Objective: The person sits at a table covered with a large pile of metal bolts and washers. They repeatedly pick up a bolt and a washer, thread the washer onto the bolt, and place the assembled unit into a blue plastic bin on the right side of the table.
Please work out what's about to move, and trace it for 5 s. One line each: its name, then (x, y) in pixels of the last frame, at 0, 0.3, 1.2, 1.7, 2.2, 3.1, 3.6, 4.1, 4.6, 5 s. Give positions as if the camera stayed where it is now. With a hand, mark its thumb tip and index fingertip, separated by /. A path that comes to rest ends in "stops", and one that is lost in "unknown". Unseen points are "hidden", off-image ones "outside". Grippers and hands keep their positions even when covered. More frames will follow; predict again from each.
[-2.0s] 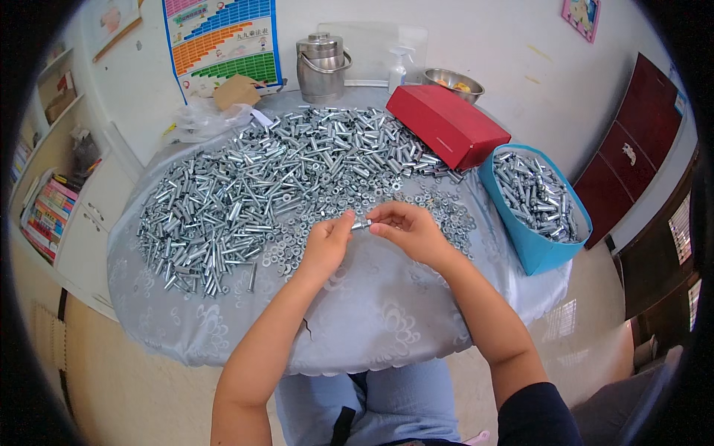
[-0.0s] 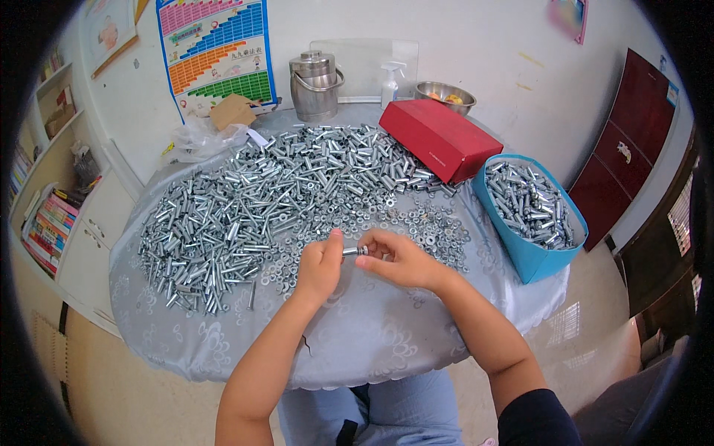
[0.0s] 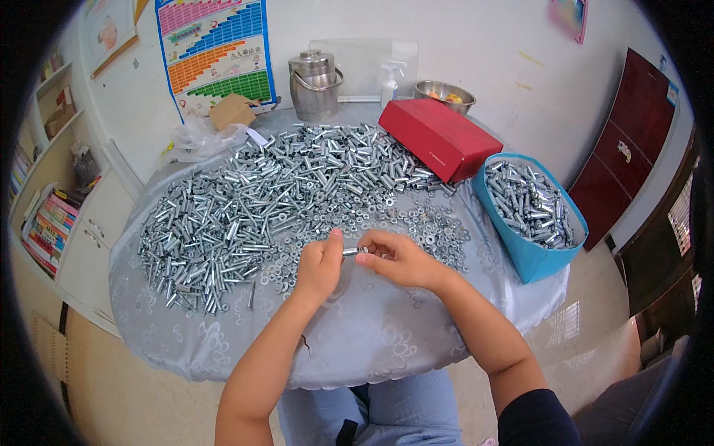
left hand: (337, 230)/(335, 265) (339, 231)/(337, 266) (334, 234)/(332, 265) (336, 232)/(334, 264) (335, 229)/(333, 264) (336, 232)/(333, 264) (341, 236)/(336, 268) (344, 236)/(337, 267) (344, 236)/(338, 268) (350, 239)/(341, 270)
right hand: (362, 252)/(365, 260) (363, 248)/(369, 266) (363, 242)/(373, 268) (365, 248)/(366, 254) (358, 254)/(373, 270) (360, 253)/(372, 271) (365, 243)/(378, 270) (359, 253)/(376, 279) (362, 246)/(373, 269) (362, 244)/(378, 274)

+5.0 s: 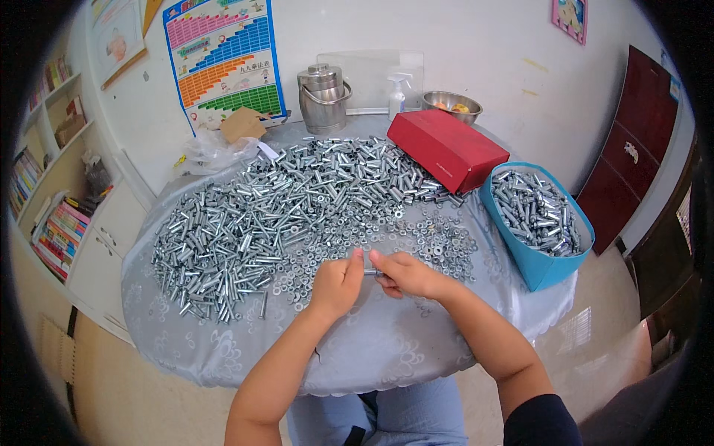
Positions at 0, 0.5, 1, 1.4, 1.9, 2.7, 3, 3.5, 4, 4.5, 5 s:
silver expansion bolt with nut: (370, 272) (366, 261) (365, 263) (361, 266) (361, 262) (360, 263) (362, 264) (505, 167) hidden hidden hidden
left hand: (359, 251)/(350, 281) (359, 243)/(357, 270) (355, 247)/(352, 269) (352, 249)/(347, 274) (345, 244)/(343, 271) (346, 246)/(343, 270) (350, 248)/(343, 273) (325, 233)/(337, 266) (309, 224)/(316, 250) (282, 227)/(281, 223) (311, 233)/(306, 221)
right hand: (371, 257)/(386, 285) (366, 268)/(378, 273) (370, 262)/(387, 289) (366, 263)/(390, 286) (363, 269)/(379, 273) (368, 259)/(388, 279) (372, 250)/(394, 273) (512, 175)/(494, 178) (464, 191)/(459, 196) (445, 207)/(441, 196) (452, 205)/(446, 195)

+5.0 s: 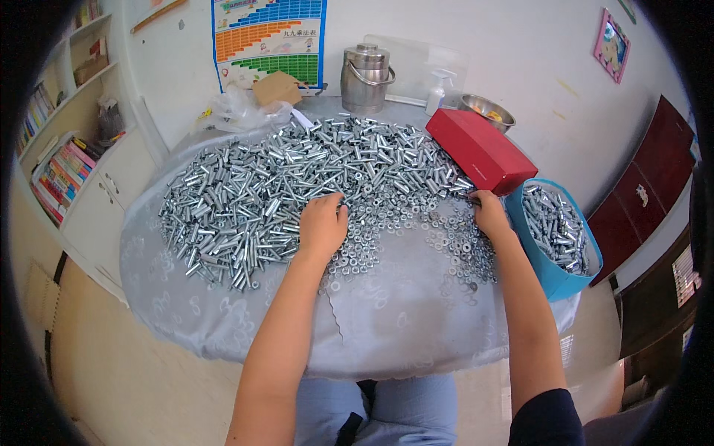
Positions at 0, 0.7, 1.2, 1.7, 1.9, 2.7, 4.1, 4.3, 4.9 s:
silver threaded bolt: hidden hidden (406, 223) (398, 222) (399, 223) (403, 222) (387, 236) (378, 230) (385, 233)
silver metal sleeve: (473, 200) (437, 207) (429, 218) (427, 218) (425, 221) (423, 222) (387, 236) (378, 230) (385, 233)
left hand: (342, 208)/(338, 196) (345, 206)/(341, 201) (392, 220)/(390, 216) (381, 216)/(380, 214) (379, 216)/(380, 215) (390, 219)/(388, 216) (384, 217)/(374, 247) (374, 212)/(368, 243) (381, 217)/(374, 244)
right hand: (478, 207)/(473, 196) (439, 212)/(440, 201) (433, 219)/(429, 216) (431, 221)/(425, 218) (432, 221)/(424, 221) (424, 225)/(422, 220) (433, 233)/(435, 226) (445, 242)/(446, 232) (439, 248)/(440, 241)

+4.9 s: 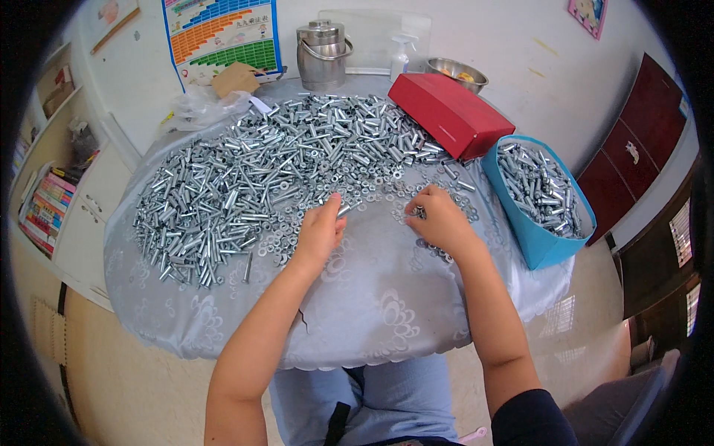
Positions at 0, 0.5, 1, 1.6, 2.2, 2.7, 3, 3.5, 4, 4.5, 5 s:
small metal washer: hidden hidden hidden hidden hidden hidden (397, 216) (380, 215) (385, 254) (389, 292) hidden
right hand: (409, 221)/(410, 213) (405, 224)/(407, 216) (405, 226)/(400, 215) (403, 223)/(408, 217) (407, 222)/(410, 217) (406, 221)/(408, 217) (403, 220)/(402, 213) (385, 217)/(378, 212) (398, 276)/(391, 270) (396, 294)/(386, 282) (398, 291)/(398, 284)

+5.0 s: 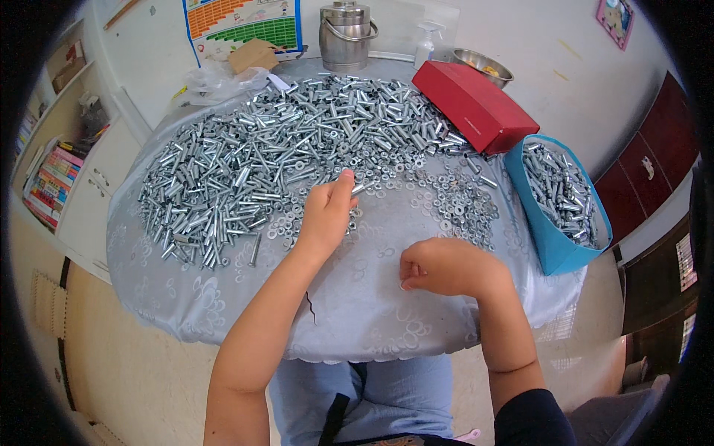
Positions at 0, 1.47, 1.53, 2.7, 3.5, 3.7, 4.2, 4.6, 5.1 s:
silver threaded bolt: (359, 188) (384, 203) (385, 204) (376, 203) (367, 200) (370, 200) (386, 210) (390, 221) (388, 222)
silver metal sleeve: (358, 190) (382, 203) (383, 203) (374, 204) (366, 201) (369, 201) (383, 210) (387, 221) (386, 222)
small metal washer: hidden (393, 202) (395, 201) (383, 201) (375, 195) (378, 197) (393, 209) (396, 221) (393, 222)
small metal nut: hidden hidden hidden hidden hidden (442, 212) (402, 208) (401, 221) (399, 223)
left hand: (348, 170)/(340, 210) (371, 184)/(369, 224) (372, 184)/(369, 225) (372, 182)/(349, 221) (364, 174)/(347, 217) (365, 176)/(349, 218) (378, 183)/(362, 221) (377, 199)/(365, 225) (380, 202)/(369, 226)
right hand: (413, 285)/(414, 278) (400, 209)/(402, 199) (401, 209)/(402, 198) (451, 216)/(445, 206) (444, 218)/(448, 209) (444, 216)/(450, 208) (403, 215)/(404, 199) (396, 220)/(397, 223) (392, 227)/(394, 222)

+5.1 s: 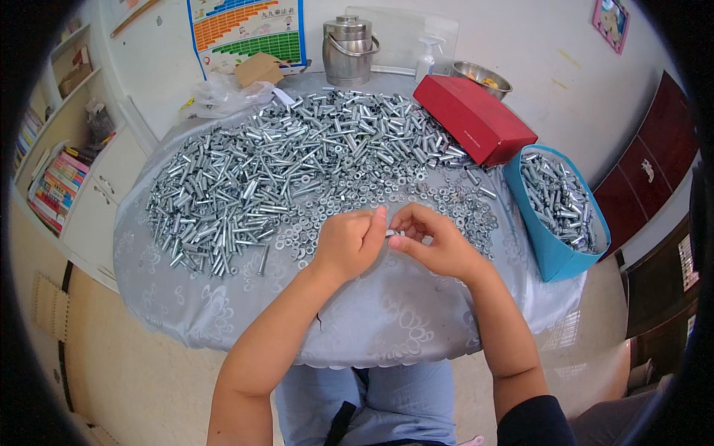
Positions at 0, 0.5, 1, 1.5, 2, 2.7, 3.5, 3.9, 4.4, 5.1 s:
left hand: (384, 214)/(373, 237) (387, 217)/(376, 238) (390, 218)/(376, 240) (389, 216)/(373, 241) (386, 215)/(373, 239) (381, 216)/(372, 237) (386, 214)/(371, 228) (388, 210)/(376, 227) (369, 200)/(359, 217) (296, 174)/(293, 174)
right hand: (395, 237)/(398, 233) (397, 238)/(395, 238) (400, 240)/(403, 251) (399, 243)/(402, 260) (397, 235)/(401, 245) (390, 223)/(416, 253) (407, 209)/(430, 237) (562, 164)/(548, 170) (486, 178)/(486, 176) (489, 198)/(490, 187)

